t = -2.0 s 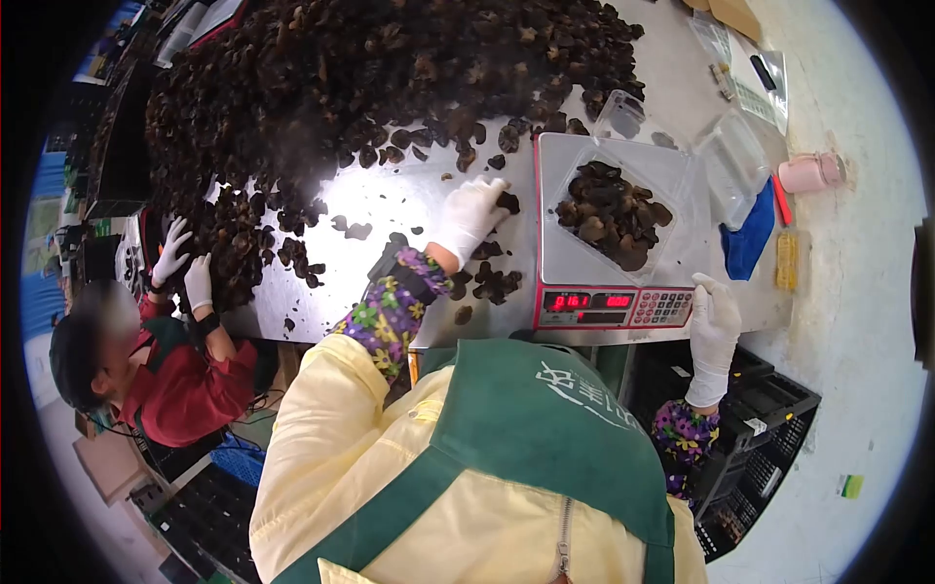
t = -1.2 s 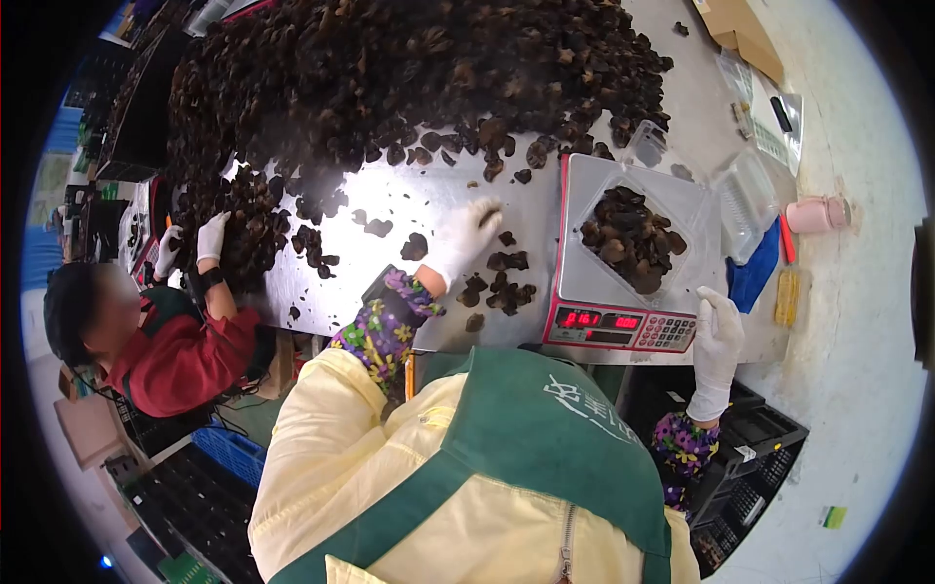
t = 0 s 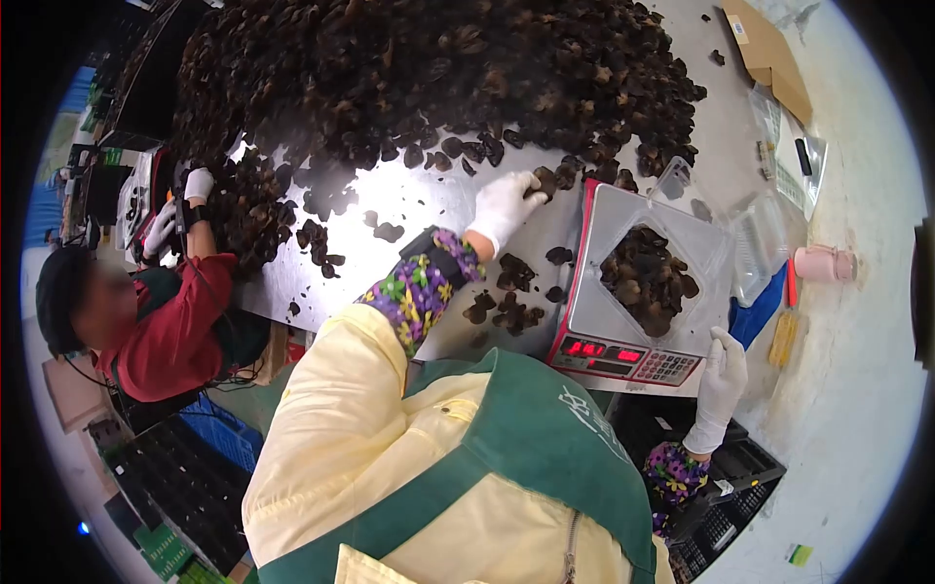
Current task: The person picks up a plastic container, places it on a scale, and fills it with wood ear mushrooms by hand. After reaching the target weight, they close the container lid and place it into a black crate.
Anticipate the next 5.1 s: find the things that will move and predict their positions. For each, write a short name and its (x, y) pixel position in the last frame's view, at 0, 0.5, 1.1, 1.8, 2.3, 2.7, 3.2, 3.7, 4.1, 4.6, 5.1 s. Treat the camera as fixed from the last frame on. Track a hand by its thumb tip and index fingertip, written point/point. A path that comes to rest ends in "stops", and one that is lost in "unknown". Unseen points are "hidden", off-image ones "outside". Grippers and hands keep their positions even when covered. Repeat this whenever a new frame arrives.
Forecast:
clear plastic clamshell container: (653, 277) (653, 277) (653, 277) (653, 277) (653, 277) (653, 277) (653, 277) (653, 277) (653, 277) (653, 277) (647, 258)
handful of dark wood ear mushrooms: hidden hidden (443, 180) (573, 211) (661, 284) (641, 248) (641, 248) hidden hidden hidden hidden
small brown wood ear mushroom: hidden hidden hidden hidden hidden hidden (624, 283) (627, 284) (605, 250) (600, 222) (547, 270)
left hand: (539, 195)/(531, 188) (492, 152)/(494, 151) (412, 157)/(432, 136) (591, 234)/(592, 226) (659, 312)/(693, 285) (551, 236)/(552, 224) (595, 253)/(597, 237) (629, 295)/(635, 275) (635, 265)/(634, 251) (604, 214)/(614, 215) (581, 250)/(587, 245)
right hand: (718, 342)/(717, 332) (720, 331)/(720, 323) (720, 336)/(719, 324) (707, 370)/(710, 357) (710, 369)/(714, 361) (712, 356)/(715, 347) (677, 307)/(680, 299) (716, 299)/(718, 288) (716, 312)/(716, 300) (719, 320)/(718, 309) (742, 257)/(725, 244)

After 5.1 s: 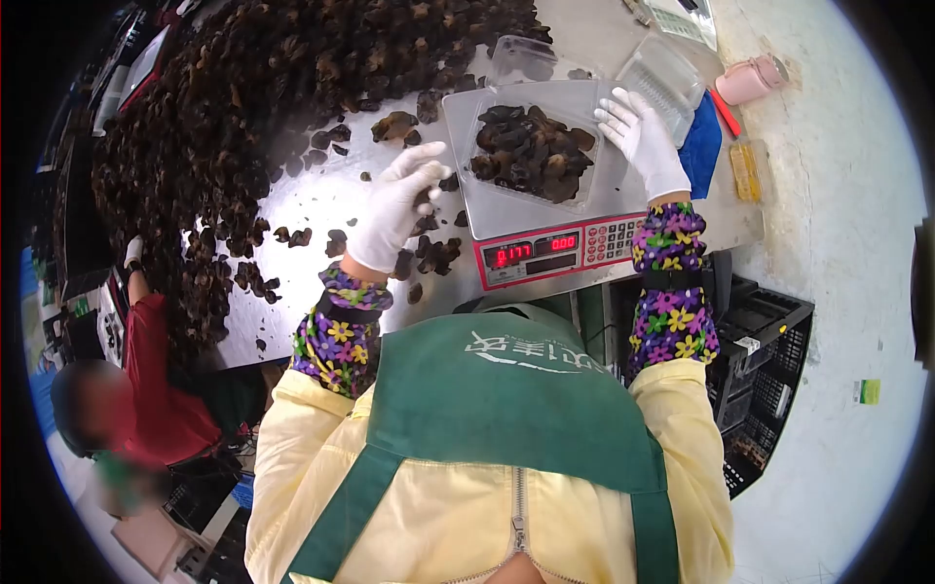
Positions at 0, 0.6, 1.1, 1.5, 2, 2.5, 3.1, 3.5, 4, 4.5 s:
clear plastic clamshell container: (536, 143) (533, 153) (547, 163) (754, 335) hidden hidden hidden hidden hidden hidden
clear plastic clamshell container: (665, 80) (665, 80) (665, 80) (665, 80) (665, 80) (668, 85) (660, 92) (581, 135) (532, 155) (532, 155)
small brown wood ear mushroom: (425, 196) hidden hidden hidden hidden hidden hidden hidden (516, 194) (516, 194)
left hand: (434, 159)/(444, 153) (462, 176)/(464, 179) (484, 206)/(479, 203) (614, 294)/(625, 284) (605, 283)/(609, 282) (378, 305)/(385, 299) (367, 270)/(377, 267) (554, 179)/(548, 167) (349, 225)/(342, 216) (369, 223)/(346, 206)
right hand: (630, 92)/(612, 93) (585, 201)/(594, 188) (599, 206)/(600, 202) (770, 350)/(786, 321) (795, 341)/(802, 335) (666, 123)/(664, 107) (678, 100)/(681, 106) (594, 192)/(598, 181) (570, 234)/(567, 201) (432, 256)/(418, 241)

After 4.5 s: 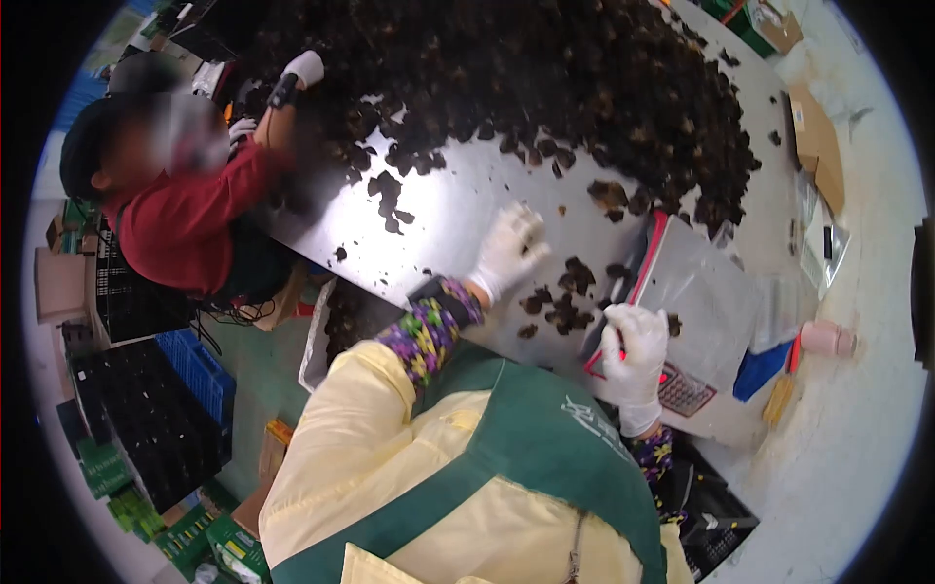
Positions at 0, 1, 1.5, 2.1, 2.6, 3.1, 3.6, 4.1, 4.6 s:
large brown wood ear mushroom: (608, 194) (608, 194) (608, 194) (608, 194) (608, 194) (595, 194) (587, 206) (566, 210) (566, 166)
bunch of wood ear mushroom scraps: (564, 302) (564, 302) (564, 302) (564, 302) (563, 287) (567, 283) (567, 283) (567, 283) (557, 288)
left hand: (544, 250)/(535, 220) (335, 382)/(309, 379) (518, 237)/(497, 197) (579, 254)/(589, 223) (610, 254)/(627, 244) (587, 185)/(591, 188) (584, 199)/(589, 202) (559, 208)/(564, 209) (574, 254)/(591, 226)
right hand: (610, 331)/(612, 314) (575, 366)/(576, 331) (546, 364)/(590, 328) (569, 308)/(616, 299) (572, 298)/(616, 292) (571, 296)/(615, 288) (572, 298)/(614, 287) (570, 297)/(612, 283) (586, 273)/(601, 258)

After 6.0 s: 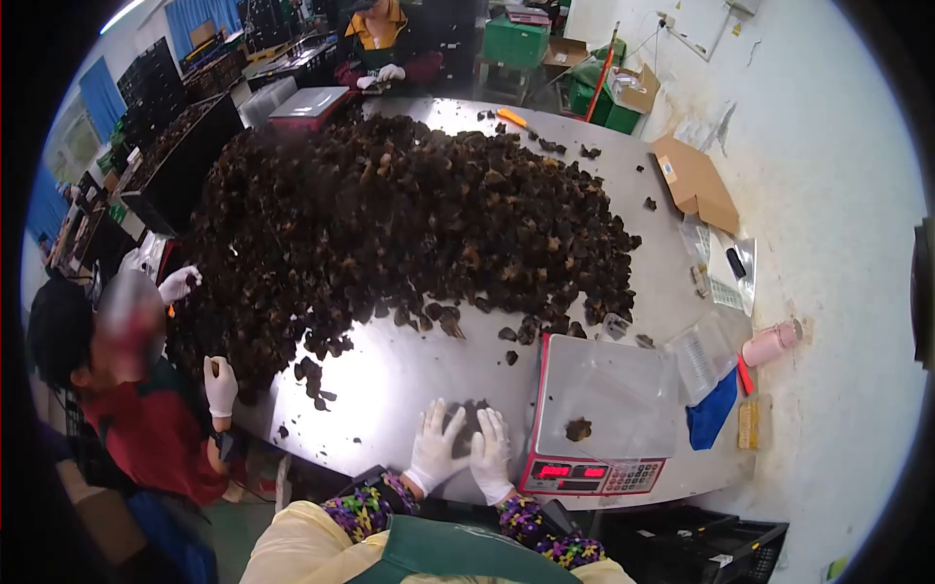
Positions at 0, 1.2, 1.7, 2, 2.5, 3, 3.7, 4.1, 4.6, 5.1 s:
bunch of wood ear mushroom scraps: (466, 429) (418, 467) hidden hidden hidden hidden hidden hidden hidden hidden
left hand: (474, 451)/(462, 410) (419, 439)/(428, 433) (265, 517)/(261, 509) (274, 550)/(266, 548) (336, 536)/(328, 532) (333, 538)/(320, 530) (338, 506)/(343, 504) (357, 509)/(360, 507) (393, 447)/(380, 433) (316, 424)/(293, 412)
right hand: (475, 434)/(481, 413) (417, 440)/(408, 431) (282, 519)/(271, 493) (366, 494)/(347, 470) (375, 471)/(374, 446) (338, 456)/(323, 436) (430, 454)/(425, 429) (428, 453)/(424, 429) (448, 456)/(437, 436) (447, 456)/(436, 435)

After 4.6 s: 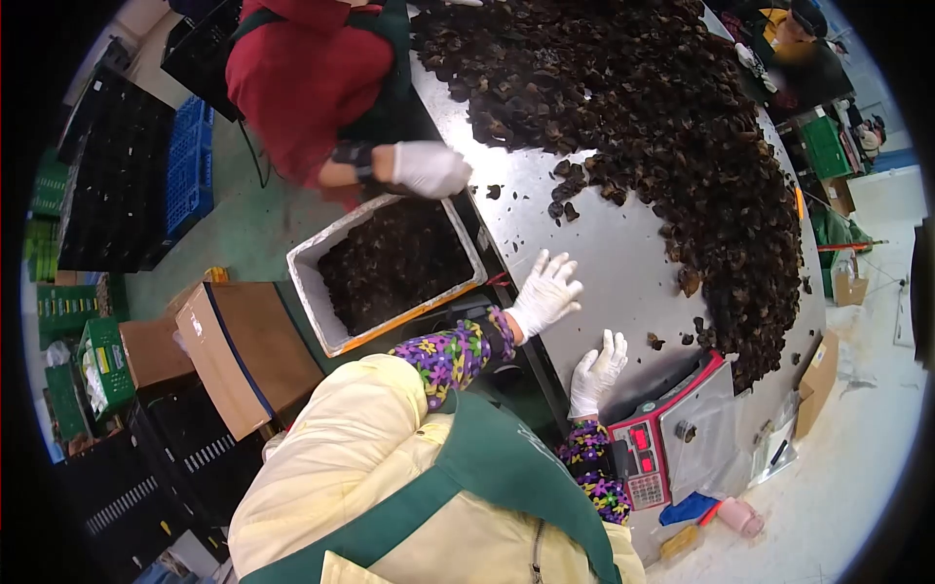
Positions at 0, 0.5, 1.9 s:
left hand: (573, 305)/(577, 286) (534, 220)/(525, 189) (505, 262)/(502, 243)

